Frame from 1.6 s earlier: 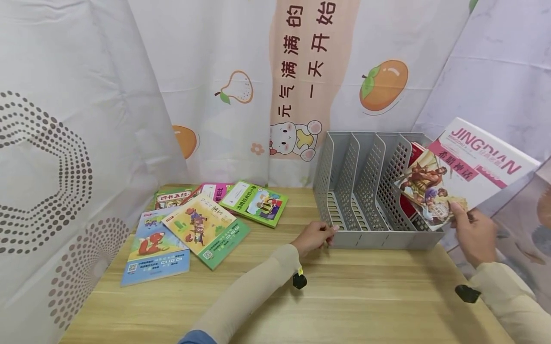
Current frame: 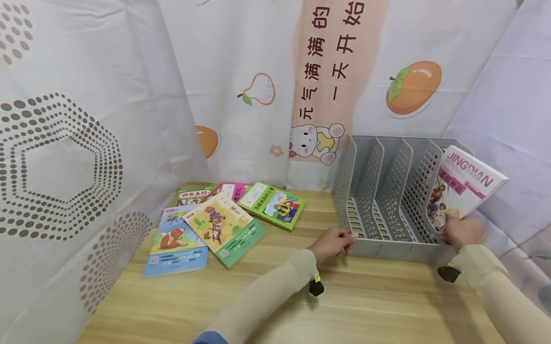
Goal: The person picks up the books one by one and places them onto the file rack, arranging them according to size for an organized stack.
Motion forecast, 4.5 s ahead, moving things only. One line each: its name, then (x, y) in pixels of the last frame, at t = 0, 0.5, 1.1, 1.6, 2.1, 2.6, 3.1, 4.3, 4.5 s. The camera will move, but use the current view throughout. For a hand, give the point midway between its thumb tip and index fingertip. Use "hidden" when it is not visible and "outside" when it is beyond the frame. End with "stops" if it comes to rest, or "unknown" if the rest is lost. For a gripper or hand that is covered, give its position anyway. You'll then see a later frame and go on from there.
left hand: (361, 243) (360, 242) (338, 220) (318, 220) (292, 222) (273, 222) (254, 224) (213, 239) (213, 241)
right hand: (458, 221) (456, 229) (440, 211) (407, 206) (378, 202) (349, 198) (317, 206) (291, 229) (290, 231)

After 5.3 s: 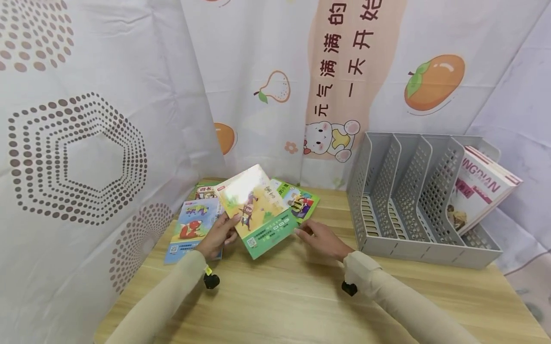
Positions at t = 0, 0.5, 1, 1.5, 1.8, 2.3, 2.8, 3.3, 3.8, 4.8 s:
yellow and green picture book: (257, 210) (266, 206) (278, 217) (284, 206) (299, 196) (327, 189) (355, 186) (378, 183) (406, 183) (471, 185)
left hand: (242, 213) (254, 214) (261, 216) (268, 224) (280, 222) (300, 223) (317, 227) (333, 229) (350, 234) (373, 238)
right hand: (302, 232) (306, 224) (302, 233) (309, 231) (322, 222) (356, 226) (375, 218) (394, 217) (423, 225) (474, 226)

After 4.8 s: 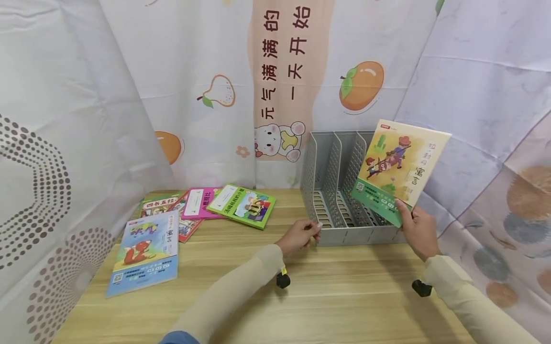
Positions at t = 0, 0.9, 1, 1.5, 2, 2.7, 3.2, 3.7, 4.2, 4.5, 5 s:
yellow and green picture book: (399, 173) (411, 176) (412, 176) (402, 176) (386, 179) (385, 180) (379, 179) stops
left hand: (326, 231) (327, 231) (326, 231) (327, 231) (327, 231) (327, 231) (322, 231) (307, 219) (281, 219) (262, 219) (226, 223)
right hand: (405, 208) (419, 208) (419, 208) (412, 212) (399, 210) (392, 204) (382, 206) (366, 201) (343, 198) (321, 201) (288, 208)

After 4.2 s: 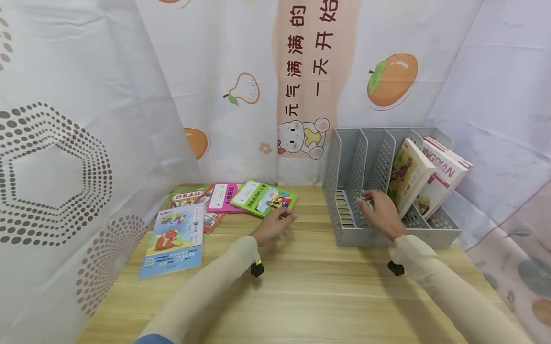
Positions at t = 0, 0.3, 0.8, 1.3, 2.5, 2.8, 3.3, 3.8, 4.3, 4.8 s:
blue book with a fox picture: (175, 240) (175, 240) (175, 240) (175, 240) (174, 239) (175, 238) (176, 239) (179, 233) (202, 220) (228, 221)
left hand: (301, 216) (283, 215) (248, 217) (214, 222) (160, 245) (156, 255) (164, 252) (169, 235) (189, 222) (214, 221)
right hand: (367, 198) (343, 200) (309, 205) (289, 216) (270, 228) (271, 231) (273, 232) (277, 235) (274, 237) (265, 237)

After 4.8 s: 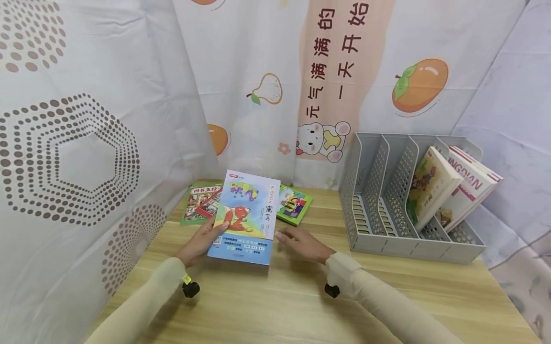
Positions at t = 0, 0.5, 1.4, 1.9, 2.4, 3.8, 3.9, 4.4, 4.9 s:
blue book with a fox picture: (245, 217) (258, 221) (296, 209) (318, 202) (341, 197) (427, 192) (432, 191) (462, 187) (483, 184)
left hand: (232, 216) (244, 220) (268, 232) (285, 231) (305, 231) (362, 239) stops
right hand: (280, 235) (279, 232) (310, 220) (330, 214) (354, 213) (433, 215) (437, 215) (463, 214) (480, 213)

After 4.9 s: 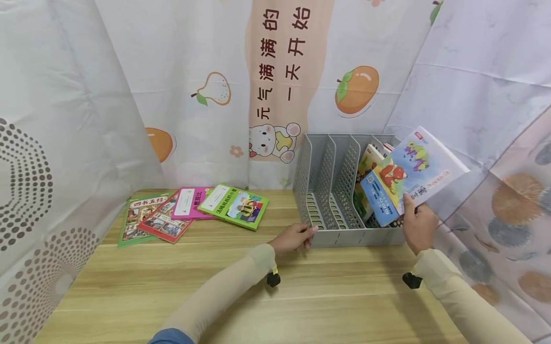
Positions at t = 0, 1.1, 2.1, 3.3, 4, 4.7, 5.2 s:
blue book with a fox picture: (412, 176) (375, 184) stops
bright green cartoon book: (234, 206) (234, 206) (234, 206) (234, 206) (233, 208) (221, 211) (229, 202)
left hand: (319, 237) (320, 237) (310, 231) (233, 221) (234, 221) (221, 218) (225, 222)
right hand: (411, 201) (379, 210) (355, 200) (296, 208) (292, 216) (277, 223) (262, 232)

